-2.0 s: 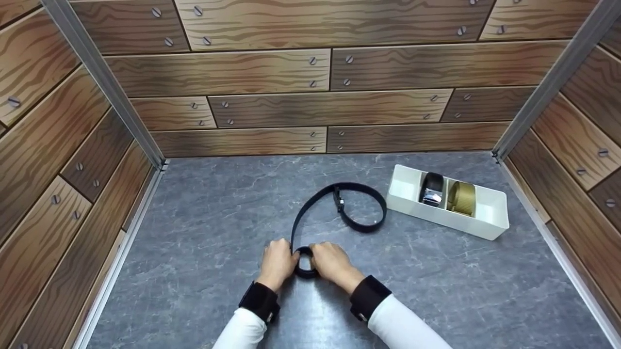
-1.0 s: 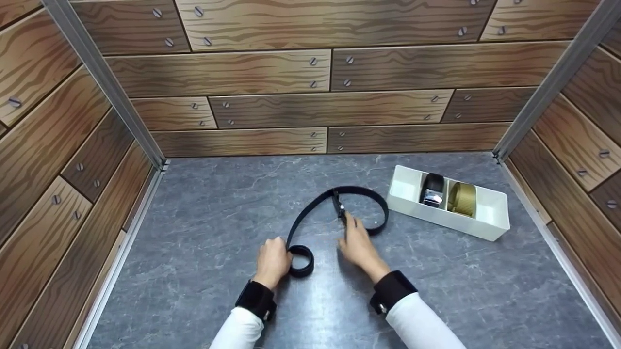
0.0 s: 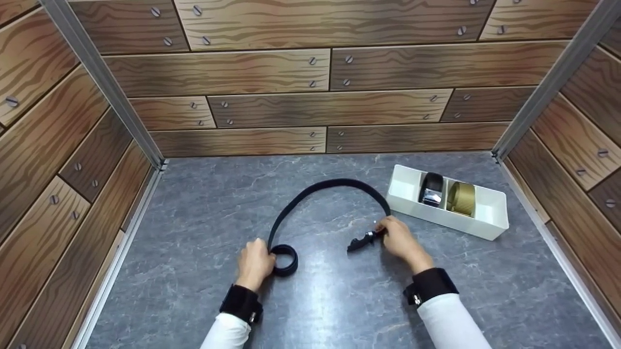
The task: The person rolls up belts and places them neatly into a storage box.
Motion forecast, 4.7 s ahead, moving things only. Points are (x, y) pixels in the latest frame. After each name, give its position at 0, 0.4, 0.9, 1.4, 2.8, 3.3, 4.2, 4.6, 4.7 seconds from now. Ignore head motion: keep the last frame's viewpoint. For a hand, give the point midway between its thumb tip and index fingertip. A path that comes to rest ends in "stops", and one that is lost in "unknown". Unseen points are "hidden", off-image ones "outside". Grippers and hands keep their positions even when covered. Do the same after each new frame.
black belt with buckle: (283, 249) (289, 250) (294, 252) (294, 253) (300, 253) stops
left hand: (279, 257) (284, 257) (290, 259) (292, 260) (302, 256) stops
right hand: (389, 234) (357, 236) (311, 257) (313, 260) (315, 257) (313, 256) (316, 256) stops

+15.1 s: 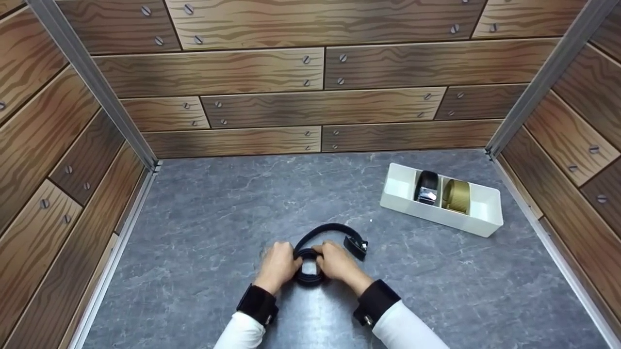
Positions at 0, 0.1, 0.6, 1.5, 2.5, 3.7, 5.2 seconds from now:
right hand: (323, 256) (323, 255) (328, 259) (321, 253) (320, 250) (343, 247) (322, 254)

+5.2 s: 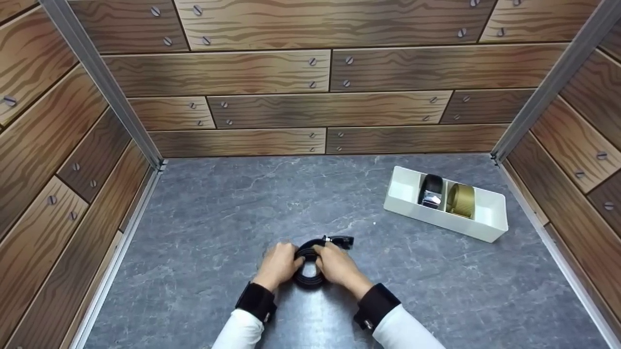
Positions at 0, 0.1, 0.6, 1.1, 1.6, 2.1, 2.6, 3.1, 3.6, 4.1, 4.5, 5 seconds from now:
black belt with buckle: (309, 253) (309, 254) (312, 255) (314, 258) (316, 260) (315, 265) (314, 264) (314, 266) (316, 265) (322, 255) (355, 222) (400, 178)
left hand: (310, 260) (310, 261) (312, 262) (315, 264) (315, 266) (321, 257) (323, 250) (325, 249) (322, 250) (322, 244) (317, 252) (318, 259)
right hand: (325, 256) (324, 254) (331, 262) (329, 258) (338, 249) (333, 251) (330, 258) (327, 255) (324, 253) (333, 245) (368, 216) (416, 176)

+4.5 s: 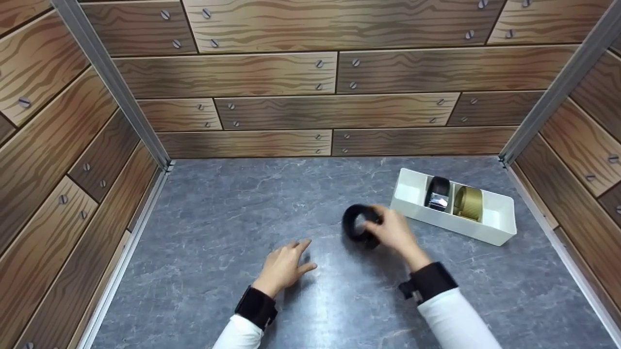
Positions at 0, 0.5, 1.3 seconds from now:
black belt with buckle: (361, 224) (407, 180) hidden
right hand: (374, 218) (422, 178) unknown

